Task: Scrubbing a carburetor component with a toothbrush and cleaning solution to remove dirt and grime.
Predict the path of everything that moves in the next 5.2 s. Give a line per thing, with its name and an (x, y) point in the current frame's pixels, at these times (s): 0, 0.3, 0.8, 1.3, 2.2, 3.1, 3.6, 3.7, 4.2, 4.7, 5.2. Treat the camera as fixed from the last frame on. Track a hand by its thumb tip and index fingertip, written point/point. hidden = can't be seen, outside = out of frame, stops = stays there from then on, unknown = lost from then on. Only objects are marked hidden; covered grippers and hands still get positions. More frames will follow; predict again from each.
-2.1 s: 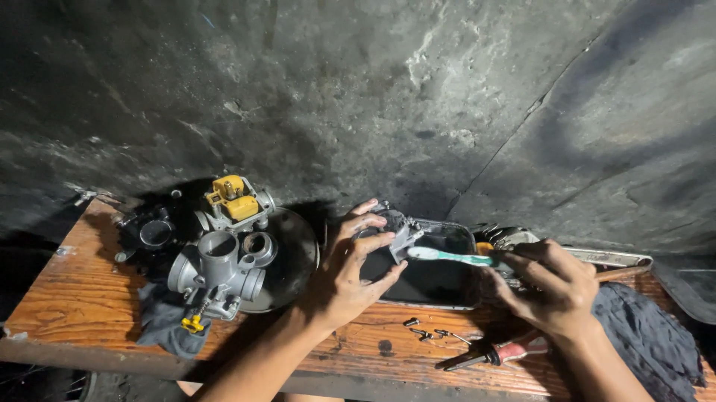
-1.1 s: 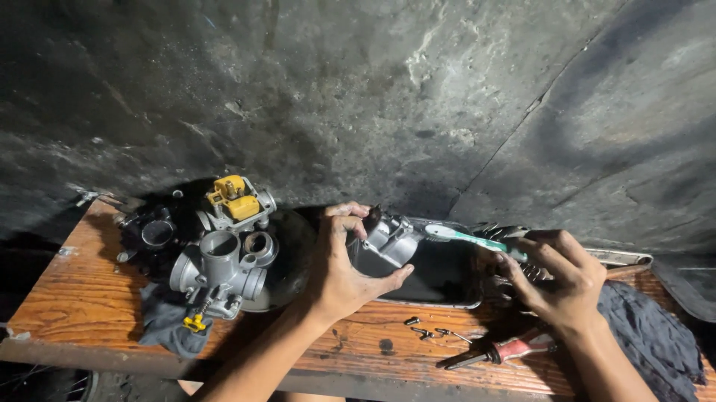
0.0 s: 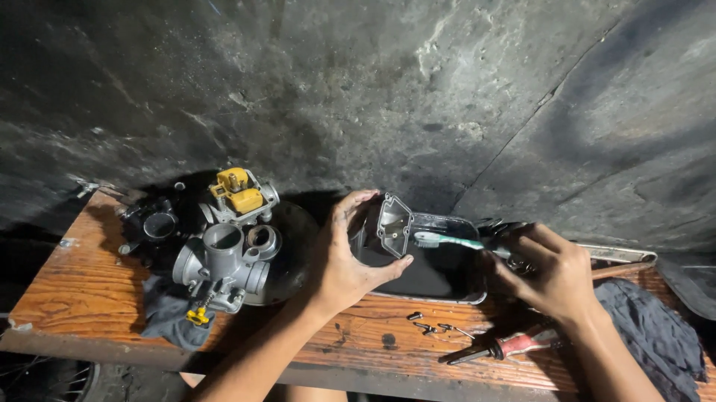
metal carburetor float bowl: (393, 226) (396, 230) (395, 232) (395, 238) (399, 234) (398, 237) (403, 240) (402, 240) (404, 239) (398, 234) (398, 238)
green and white toothbrush: (463, 242) (461, 252) (463, 253) (487, 236) (460, 261) (459, 251) (452, 265) (461, 244) (453, 261) (461, 244) (458, 264)
left hand: (411, 260)/(370, 196) (411, 263)/(375, 205) (416, 263)/(399, 204) (418, 268)/(404, 211) (419, 268)/(398, 213) (419, 273)/(399, 212) (422, 274)/(394, 201) (421, 274)/(394, 200) (421, 273)/(393, 199) (417, 268)/(379, 194) (413, 273)/(377, 194)
right hand: (491, 258)/(497, 245) (494, 265)/(491, 243) (489, 258)/(499, 256) (519, 251)/(526, 237) (486, 272)/(495, 257) (488, 261)/(494, 249) (484, 270)/(485, 261) (492, 259)/(493, 247) (484, 266)/(483, 258) (500, 255)/(502, 241) (486, 272)/(492, 257)

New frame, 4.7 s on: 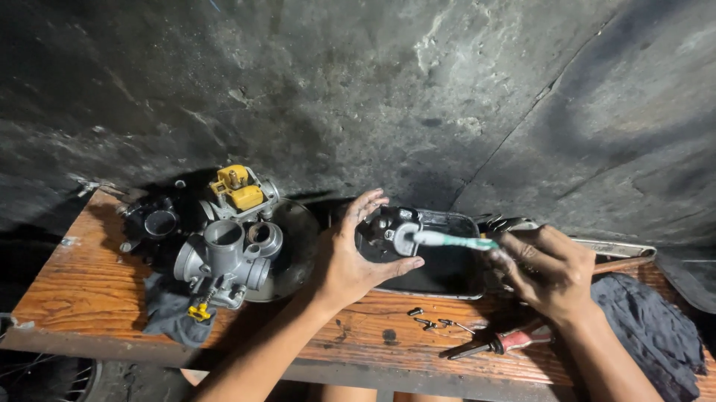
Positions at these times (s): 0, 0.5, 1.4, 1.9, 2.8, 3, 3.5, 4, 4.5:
green and white toothbrush: (461, 241) (457, 261) (438, 268) (461, 242) (449, 252) stops
left hand: (417, 265)/(379, 191) (412, 270)/(377, 191) (405, 270)/(384, 196) (411, 258)/(381, 194) (407, 261)/(391, 199) (405, 255)/(388, 196) (407, 266)/(391, 200) (403, 260)/(387, 196) (394, 256)/(384, 198)
right hand: (499, 252)/(501, 238) (486, 270)/(492, 254) (467, 278)/(470, 267) (486, 254)/(493, 247) (485, 266)/(486, 250) (486, 261)/(488, 249) (480, 267)/(484, 250) (484, 264)/(489, 251) (492, 269)/(487, 254)

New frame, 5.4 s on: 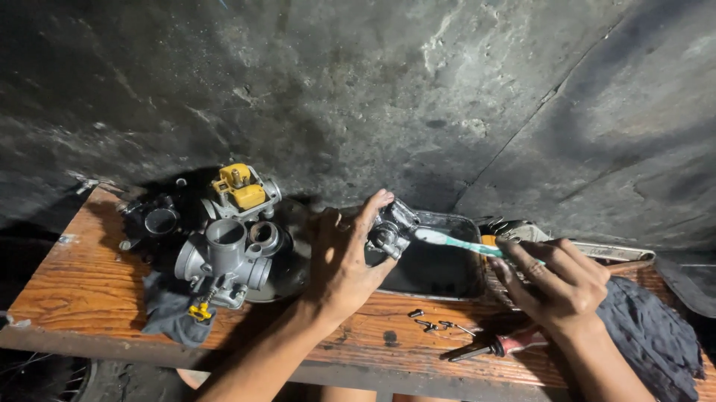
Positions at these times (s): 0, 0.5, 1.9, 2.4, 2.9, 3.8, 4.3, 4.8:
green and white toothbrush: (467, 245) (455, 259) (452, 256) (468, 241) (463, 243) (456, 255) (464, 239) (453, 251)
left hand: (392, 254)/(379, 196) (402, 267)/(385, 200) (400, 263)/(386, 203) (402, 256)/(382, 196) (416, 260)/(385, 198) (418, 262)/(371, 188) (422, 268)/(377, 190) (407, 249)/(358, 180)
right hand: (504, 259)/(505, 246) (489, 269)/(493, 255) (484, 265)/(487, 250) (499, 252)/(504, 239) (494, 256)/(501, 242) (484, 266)/(493, 252) (494, 249)/(497, 238) (484, 258)/(490, 248)

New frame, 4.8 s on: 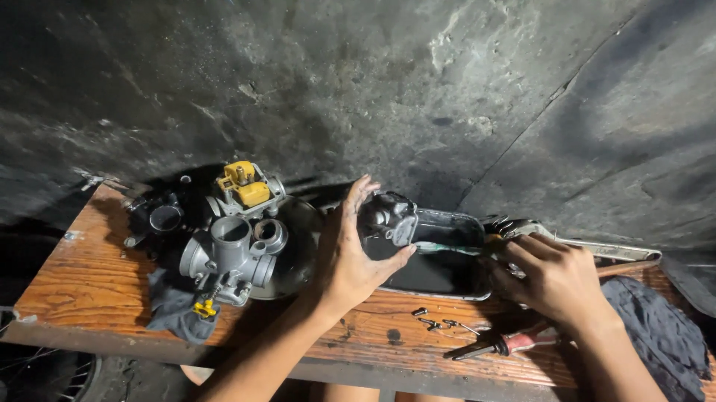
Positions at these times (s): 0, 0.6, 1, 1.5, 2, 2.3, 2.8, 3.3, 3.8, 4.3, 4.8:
metal carburetor float bowl: (390, 219) (398, 230) (405, 236) (398, 231) (395, 227) (412, 241) (403, 230) (406, 231) (403, 228) stops
green and white toothbrush: (459, 250) (479, 236) (462, 243) (462, 243) (458, 257) (456, 256) (459, 253) (460, 258) (459, 256) (465, 251) (472, 243)
left hand: (413, 248)/(365, 179) (421, 259)/(366, 182) (427, 269)/(378, 187) (422, 263)/(373, 185) (422, 260)/(369, 184) (434, 276)/(391, 195) (420, 260)/(384, 193) (406, 261)/(399, 199) (406, 257)/(389, 197) (393, 245)/(393, 195) (404, 249)/(388, 195)
right hand: (490, 258)/(496, 248) (511, 258)/(517, 239) (495, 256)/(495, 242) (493, 257)/(497, 241) (499, 266)/(491, 249) (485, 264)/(486, 249) (488, 262)/(490, 249) (496, 270)/(493, 249) (496, 263)/(493, 247) (499, 264)/(502, 248) (504, 261)/(509, 245)

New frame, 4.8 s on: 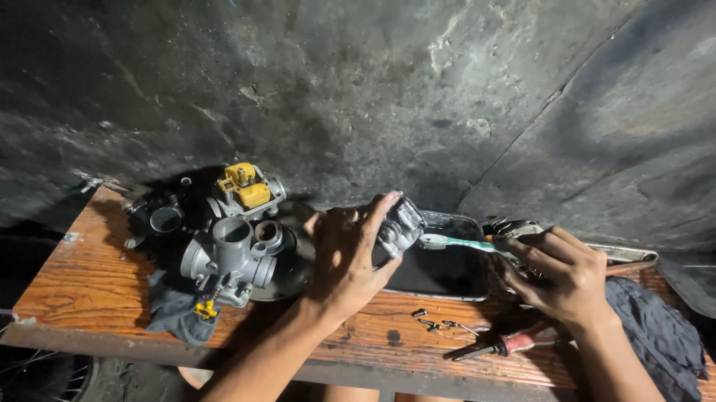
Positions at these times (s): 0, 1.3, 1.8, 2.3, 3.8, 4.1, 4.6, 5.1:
metal carburetor float bowl: (399, 227) (402, 228) (398, 227) (397, 232) (410, 240) (413, 245) (426, 244) (422, 247)
green and white toothbrush: (470, 243) (473, 239) (472, 235) (470, 238) (464, 247) (478, 227) (473, 238) (464, 229)
left hand: (403, 249)/(386, 195) (417, 257)/(386, 194) (415, 255)/(384, 192) (408, 258)/(386, 194) (409, 266)/(401, 209) (409, 271)/(411, 217) (409, 266)/(418, 219) (405, 276)/(419, 213)
right hand: (502, 260)/(507, 245) (500, 248)/(501, 237) (501, 244)/(499, 235) (498, 259)/(502, 242) (485, 259)/(483, 243) (512, 249)/(516, 240) (504, 254)/(508, 242) (493, 238)/(498, 223)

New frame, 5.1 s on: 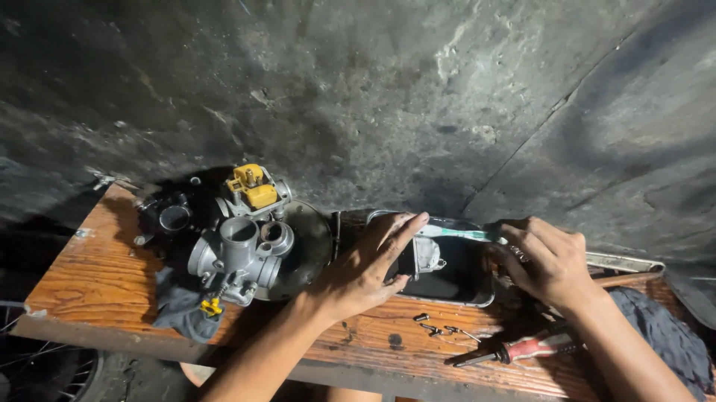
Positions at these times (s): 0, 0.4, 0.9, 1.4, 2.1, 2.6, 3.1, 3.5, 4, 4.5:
metal carburetor float bowl: (425, 251) (424, 240) (420, 237) (422, 243) (409, 231) (410, 233) (419, 245) (420, 245) (419, 237) (418, 235)
green and white toothbrush: (468, 234) (464, 245) (466, 253) (472, 237) (457, 256) (469, 255) (464, 250) (464, 246) (463, 261) (475, 242)
left hand: (407, 280)/(423, 218) (402, 265)/(407, 202) (400, 261)/(408, 210) (403, 258)/(409, 213) (381, 240)/(400, 204) (378, 247)/(400, 203) (392, 256)/(414, 217) (398, 260)/(413, 216) (405, 266)/(407, 210) (418, 264)/(402, 205)
right hand: (497, 245)/(502, 230) (492, 257)/(503, 243) (495, 264)/(503, 250) (501, 251)/(508, 238) (489, 260)/(504, 263) (511, 264)/(513, 254) (496, 261)/(507, 249) (498, 256)/(503, 247) (498, 271)/(500, 258) (505, 252)/(511, 243)

